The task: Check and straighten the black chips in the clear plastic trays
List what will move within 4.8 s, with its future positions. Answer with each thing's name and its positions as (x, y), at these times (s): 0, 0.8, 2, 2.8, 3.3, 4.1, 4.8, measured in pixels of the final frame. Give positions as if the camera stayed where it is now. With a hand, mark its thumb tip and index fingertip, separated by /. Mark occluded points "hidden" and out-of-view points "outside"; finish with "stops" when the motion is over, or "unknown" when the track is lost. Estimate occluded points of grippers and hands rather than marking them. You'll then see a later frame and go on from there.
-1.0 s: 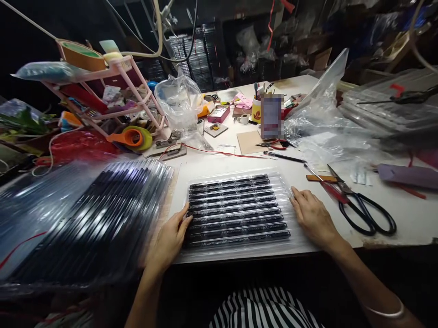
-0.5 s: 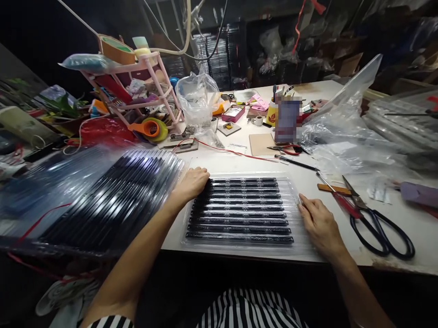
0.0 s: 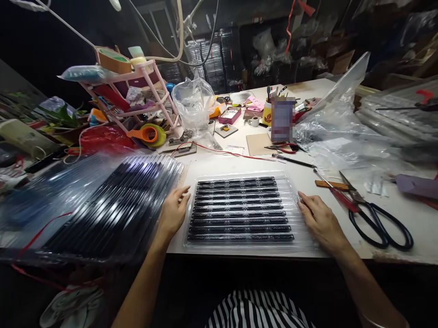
clear plastic tray of black chips: (242, 210) (237, 211) (237, 211) (237, 211) (237, 211) (242, 213) (251, 248)
clear ribbed plastic tray cover: (244, 208) (281, 149) (348, 143) (230, 160) (244, 208) (243, 210) (252, 244)
left hand: (191, 192)/(195, 183) (163, 210)/(172, 204) (314, 238)/(305, 223) (179, 195)/(179, 189) (189, 219)/(185, 207) (213, 199)/(204, 185) (179, 254)/(194, 235)
right hand: (300, 202)/(296, 193) (348, 186)/(334, 171) unknown

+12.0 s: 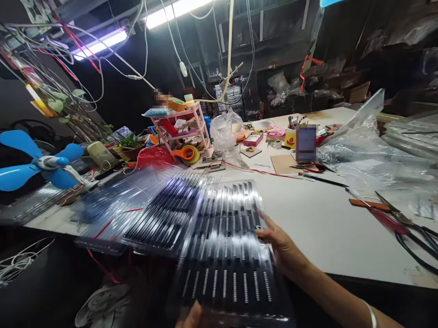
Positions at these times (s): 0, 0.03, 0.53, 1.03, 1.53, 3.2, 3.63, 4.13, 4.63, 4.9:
clear plastic tray of black chips: (229, 248) (234, 248) (263, 236) (293, 226) (285, 223) (259, 222) (258, 221) (264, 227) (281, 258) (282, 261)
clear ribbed plastic tray cover: (229, 244) (234, 244) (263, 233) (294, 223) (286, 220) (156, 203) (166, 204) stops
right hand: (254, 227)/(247, 206) (260, 227)/(252, 206) (348, 258)/(290, 241) (355, 237)/(350, 226) (343, 250)/(346, 230) (317, 230)/(313, 216) (324, 231)/(311, 217) (333, 237)/(316, 223) (365, 264)/(354, 249) (401, 299)/(385, 272)

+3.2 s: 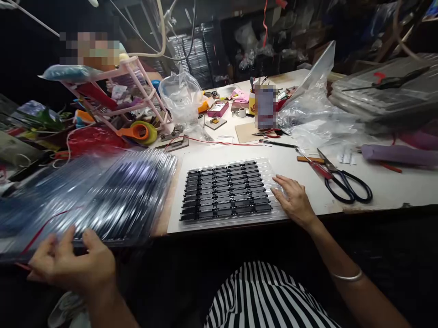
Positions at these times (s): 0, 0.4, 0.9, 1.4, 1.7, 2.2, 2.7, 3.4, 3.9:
clear plastic tray of black chips: (228, 192) (226, 191) (230, 196) (245, 218) (246, 220) (245, 225) (245, 217) (237, 219) (247, 218)
clear ribbed plastic tray cover: (103, 196) (114, 195) stops
left hand: (104, 222)/(94, 218) (182, 210)/(179, 198) (183, 215)/(178, 205) (184, 243)/(183, 234) (174, 243)/(176, 237) (181, 228)/(184, 222) (176, 215)/(180, 210) (187, 213)/(185, 205) (192, 212)/(191, 200)
right hand: (274, 189)/(272, 179) (279, 189)/(271, 179) (284, 193)/(273, 184) (304, 207)/(298, 198) (323, 224)/(317, 209) (317, 205)/(302, 200) (329, 184)/(295, 173) (298, 191)/(281, 180) (303, 193)/(293, 180)

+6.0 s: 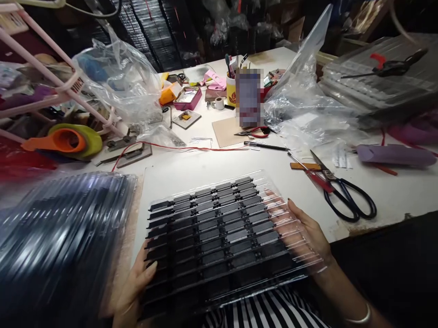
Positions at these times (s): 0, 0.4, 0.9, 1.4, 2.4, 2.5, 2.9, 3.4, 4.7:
clear plastic tray of black chips: (219, 241) (224, 240) (236, 235) (236, 235) (215, 227) (218, 227) (228, 223) (229, 221) (221, 221)
left hand: (155, 258)/(148, 236) (163, 258)/(157, 229) (171, 255)/(170, 226) (173, 252)/(173, 228) (146, 259)/(145, 237) (155, 257)/(151, 234) (162, 257)/(159, 231) (165, 254)/(163, 229) (161, 255)/(159, 233)
right hand: (282, 202)/(267, 192) (285, 198)/(271, 187) (295, 197)/(281, 185) unknown

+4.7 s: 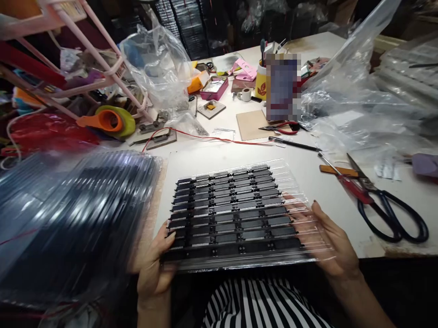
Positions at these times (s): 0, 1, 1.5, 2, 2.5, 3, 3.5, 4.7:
clear plastic tray of black chips: (234, 212) (227, 206) (235, 204) (241, 203) (238, 202) (221, 204) (224, 196) (239, 193)
left hand: (176, 232)/(176, 213) (161, 232)/(164, 215) (173, 236)/(170, 214) (181, 233)/(180, 209) (180, 234)/(181, 212) (166, 232)/(165, 212) (157, 231)/(157, 210) (175, 226)/(183, 213)
right hand: (305, 200)/(286, 193) (305, 204)/(286, 195) (307, 202)/(290, 192) (317, 206)/(297, 195) (314, 205)/(294, 196) (300, 206)/(283, 198) (306, 200)/(288, 189) (317, 196)/(294, 191)

